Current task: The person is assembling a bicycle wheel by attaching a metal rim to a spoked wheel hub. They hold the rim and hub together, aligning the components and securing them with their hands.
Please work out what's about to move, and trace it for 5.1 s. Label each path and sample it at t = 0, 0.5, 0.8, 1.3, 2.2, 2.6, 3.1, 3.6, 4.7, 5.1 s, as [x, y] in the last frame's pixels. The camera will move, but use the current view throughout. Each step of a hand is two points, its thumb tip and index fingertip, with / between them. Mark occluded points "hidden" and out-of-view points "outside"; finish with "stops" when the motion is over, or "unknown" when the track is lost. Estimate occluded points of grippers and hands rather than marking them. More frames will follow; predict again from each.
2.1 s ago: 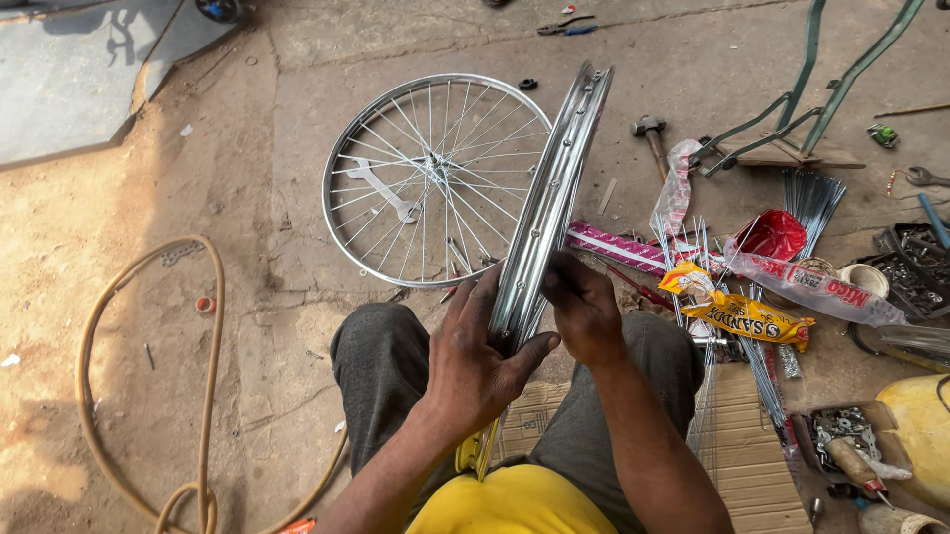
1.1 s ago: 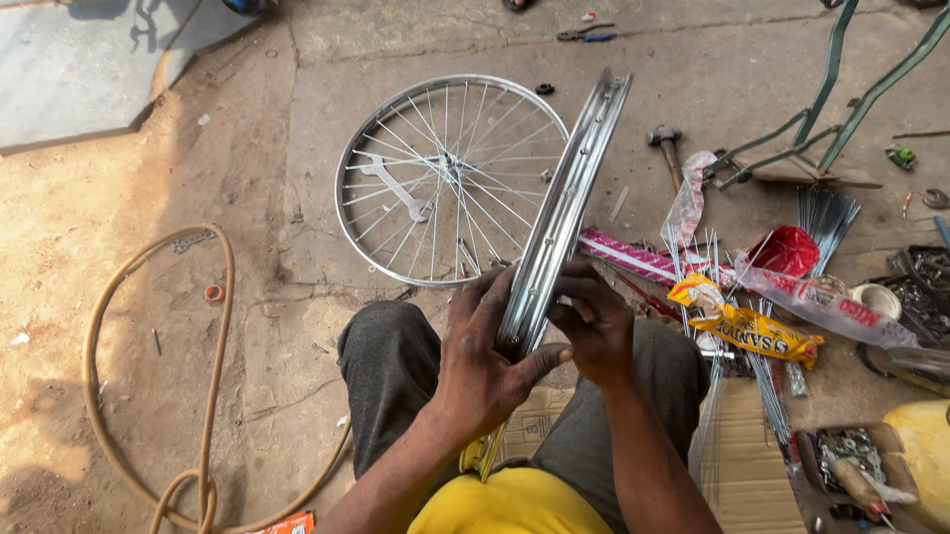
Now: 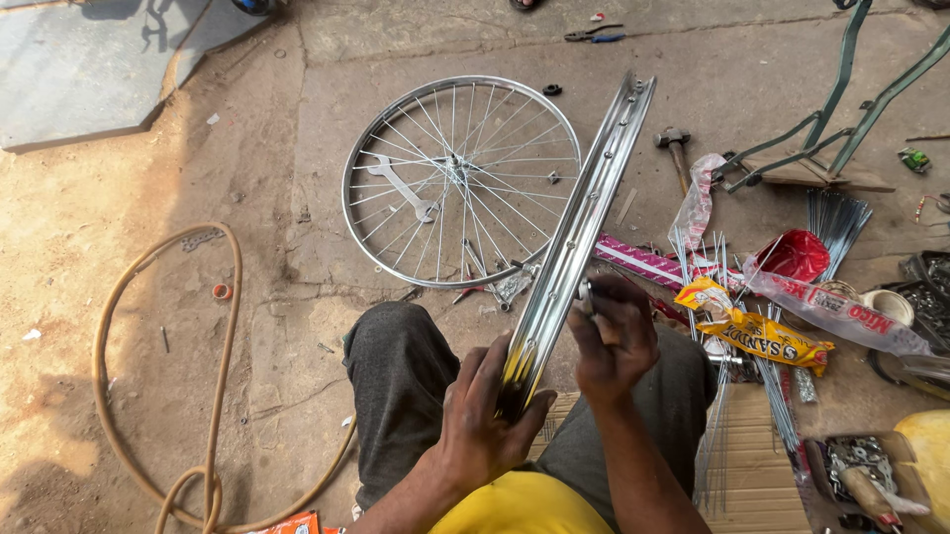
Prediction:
left hand: [553, 398]/[504, 322] [576, 364]/[524, 278] [591, 378]/[535, 280] [588, 386]/[531, 281] [575, 378]/[522, 281] [579, 387]/[524, 285] [576, 387]/[521, 284] [564, 389]/[514, 312] [584, 393]/[531, 292] [582, 387]/[528, 284]
right hand: [570, 315]/[583, 305] [570, 284]/[555, 264] [564, 314]/[557, 271] [553, 299]/[562, 288] [564, 303]/[561, 282] [539, 311]/[546, 282] [543, 308]/[557, 292] [560, 320]/[566, 312] [568, 320]/[564, 297] [565, 322]/[560, 285]

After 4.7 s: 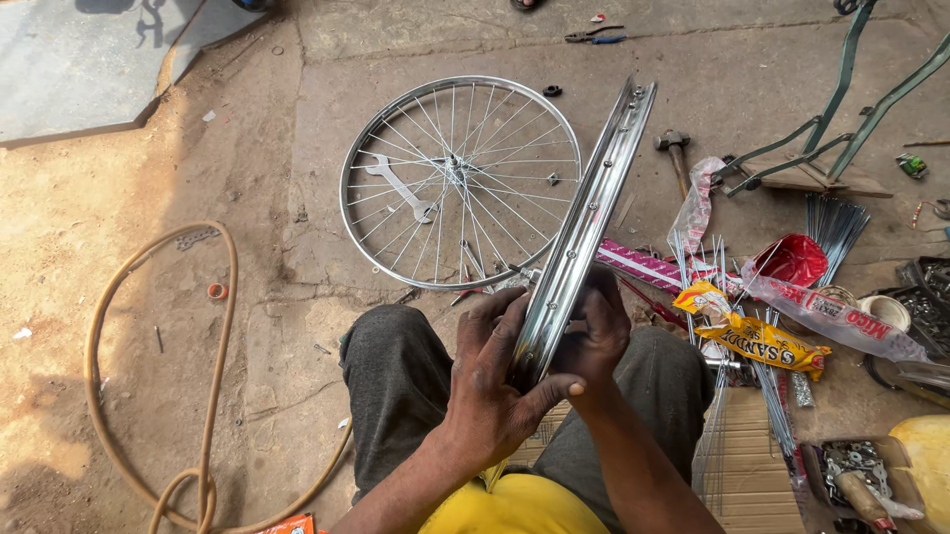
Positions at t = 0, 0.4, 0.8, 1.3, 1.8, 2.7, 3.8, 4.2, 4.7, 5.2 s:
small metal spoke key: hidden hidden hidden hidden [575, 344] hidden hidden [568, 313] hidden hidden
left hand: [584, 396]/[530, 294] [581, 390]/[527, 286] [578, 398]/[527, 299] [574, 393]/[527, 294] [566, 407]/[511, 306] [577, 384]/[520, 280] [572, 380]/[514, 285] [575, 392]/[518, 285] [560, 407]/[516, 334] [577, 368]/[532, 279]
right hand: [567, 322]/[562, 299] [563, 324]/[558, 287] [548, 312]/[541, 303] [578, 314]/[573, 296] [576, 326]/[569, 309] [574, 310]/[539, 270] [558, 306]/[545, 276] [547, 283]/[551, 280] [574, 307]/[578, 300] [576, 291]/[567, 269]

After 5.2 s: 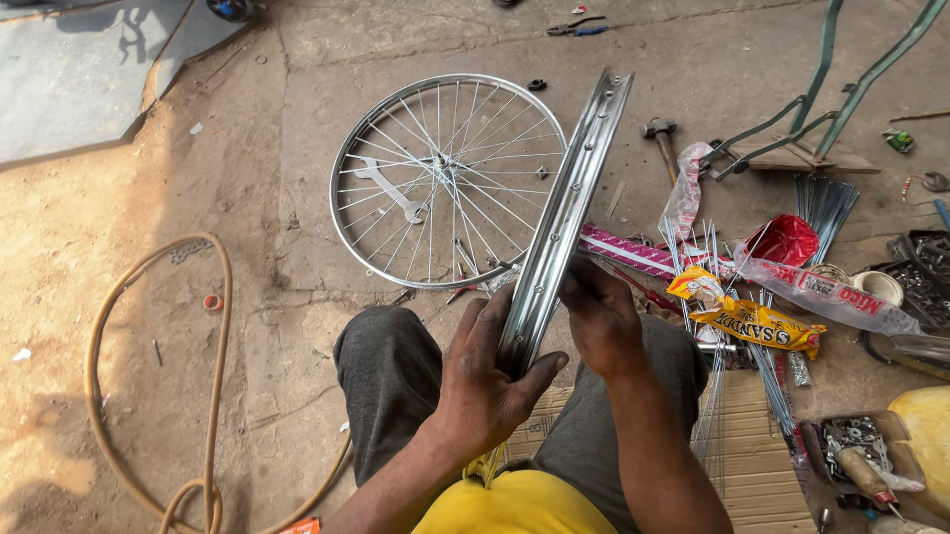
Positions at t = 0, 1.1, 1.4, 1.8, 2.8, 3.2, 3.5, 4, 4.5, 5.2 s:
chrome bicycle wheel: [552, 249] [572, 252] [560, 248] [570, 250] [542, 254] [535, 252] [533, 249] [543, 253] [535, 246] [532, 267]
small metal spoke key: hidden hidden [582, 310] [573, 309] [551, 306] hidden hidden hidden hidden [547, 304]
left hand: [561, 364]/[511, 278] [560, 406]/[511, 323] [547, 404]/[502, 327] [569, 386]/[517, 290] [557, 379]/[493, 295] [549, 372]/[483, 290] [553, 377]/[489, 288] [564, 389]/[502, 289] [565, 367]/[497, 272] [547, 363]/[495, 292]
right hand: [560, 288]/[550, 266] [557, 295]/[549, 290] [580, 320]/[591, 312] [563, 296]/[549, 277] [530, 308]/[535, 294] [534, 342]/[533, 329] [534, 318]/[514, 309] [506, 339]/[522, 317] [539, 319]/[531, 296] [548, 313]/[556, 300]

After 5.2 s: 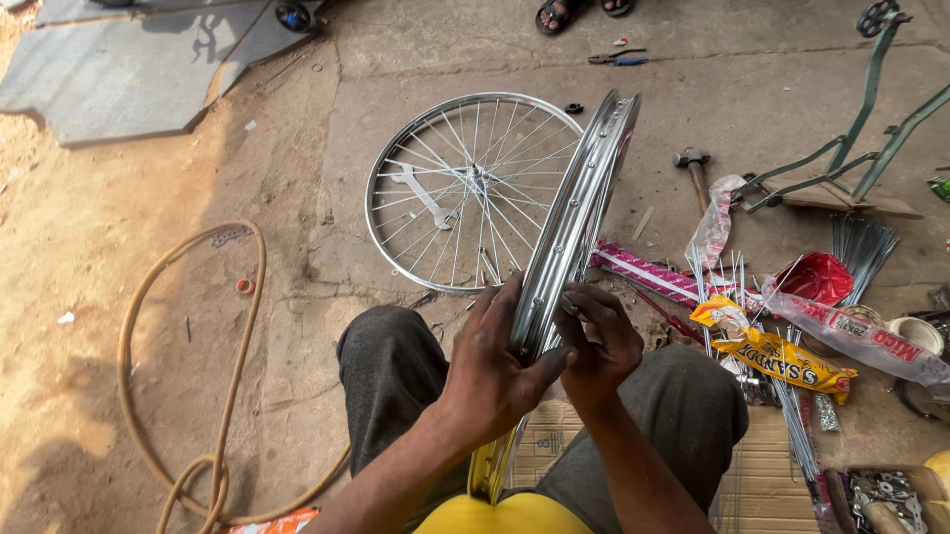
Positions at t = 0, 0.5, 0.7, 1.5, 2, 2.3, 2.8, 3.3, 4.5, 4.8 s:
chrome bicycle wheel: [555, 267] [559, 261] [560, 255] [559, 261] [561, 253] [571, 253] stops
small metal spoke key: [567, 306] [568, 311] [569, 313] [576, 309] [581, 312] [584, 314] [589, 285] hidden hidden hidden
left hand: [559, 364]/[515, 288] [578, 376]/[514, 269] [579, 383]/[520, 272] [554, 367]/[519, 286] [571, 364]/[518, 274] [584, 381]/[528, 283] [557, 411]/[503, 334] [565, 370]/[520, 284] [561, 377]/[509, 289] [565, 379]/[519, 290]
right hand: [567, 315]/[576, 303] [553, 311]/[541, 281] [541, 316]/[551, 291] [561, 309]/[567, 300] [558, 306]/[550, 275] [544, 301]/[563, 282] [579, 300]/[590, 289] [573, 289]/[561, 267] [567, 290]/[567, 277] [575, 277]/[574, 272]

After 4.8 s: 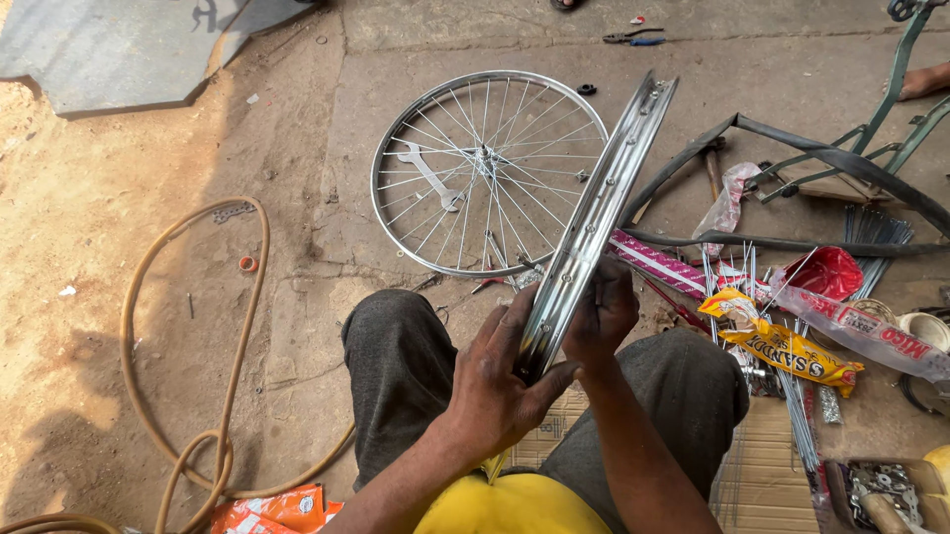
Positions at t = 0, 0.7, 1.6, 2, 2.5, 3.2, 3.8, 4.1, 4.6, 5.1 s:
chrome bicycle wheel: [580, 246] [573, 243] [561, 241] [561, 239] [562, 241] [561, 247] [592, 226] [596, 227] [580, 236] [599, 222]
small metal spoke key: hidden hidden [571, 279] [567, 294] [562, 313] hidden hidden hidden hidden hidden
left hand: [575, 374]/[528, 283] [583, 379]/[523, 274] [561, 352]/[521, 274] [566, 367]/[515, 267] [570, 382]/[511, 275] [562, 370]/[509, 290] [590, 377]/[539, 264] [591, 374]/[544, 264] [588, 361]/[537, 258] [598, 372]/[552, 257]
right hand: [583, 268]/[582, 263] [548, 330]/[546, 294] [555, 304]/[572, 290] [550, 299]/[543, 275] [538, 295]/[546, 286] [562, 302]/[564, 280] [553, 285]/[572, 264] [572, 293]/[577, 273] [556, 332]/[556, 307] [546, 348]/[555, 301]

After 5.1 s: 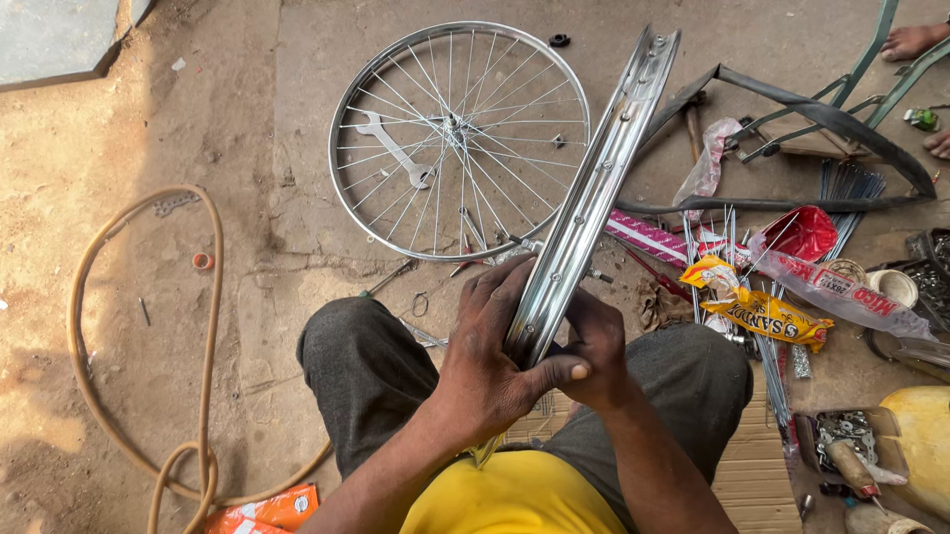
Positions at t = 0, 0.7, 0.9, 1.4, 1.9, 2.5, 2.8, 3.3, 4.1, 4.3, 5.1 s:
chrome bicycle wheel: [580, 223] [558, 235] [550, 241] [552, 223] [570, 237] [558, 235] [552, 238] [564, 235] [586, 235] [586, 236] [578, 233]
left hand: [589, 383]/[534, 263] [522, 379]/[495, 316] [535, 358]/[499, 284] [545, 352]/[501, 265] [574, 374]/[524, 268] [569, 372]/[513, 266] [569, 375]/[508, 269] [571, 385]/[516, 277] [577, 367]/[531, 270] [589, 379]/[520, 266] [554, 392]/[499, 306]
right hand: [533, 356]/[539, 303] [555, 278]/[543, 275] [563, 242]/[554, 235] [558, 287]/[557, 274] [550, 309]/[544, 271] [551, 304]/[556, 285] [543, 307]/[535, 270] [531, 308]/[546, 284] [563, 304]/[556, 275] [561, 306]/[550, 273] [549, 291]/[554, 284]

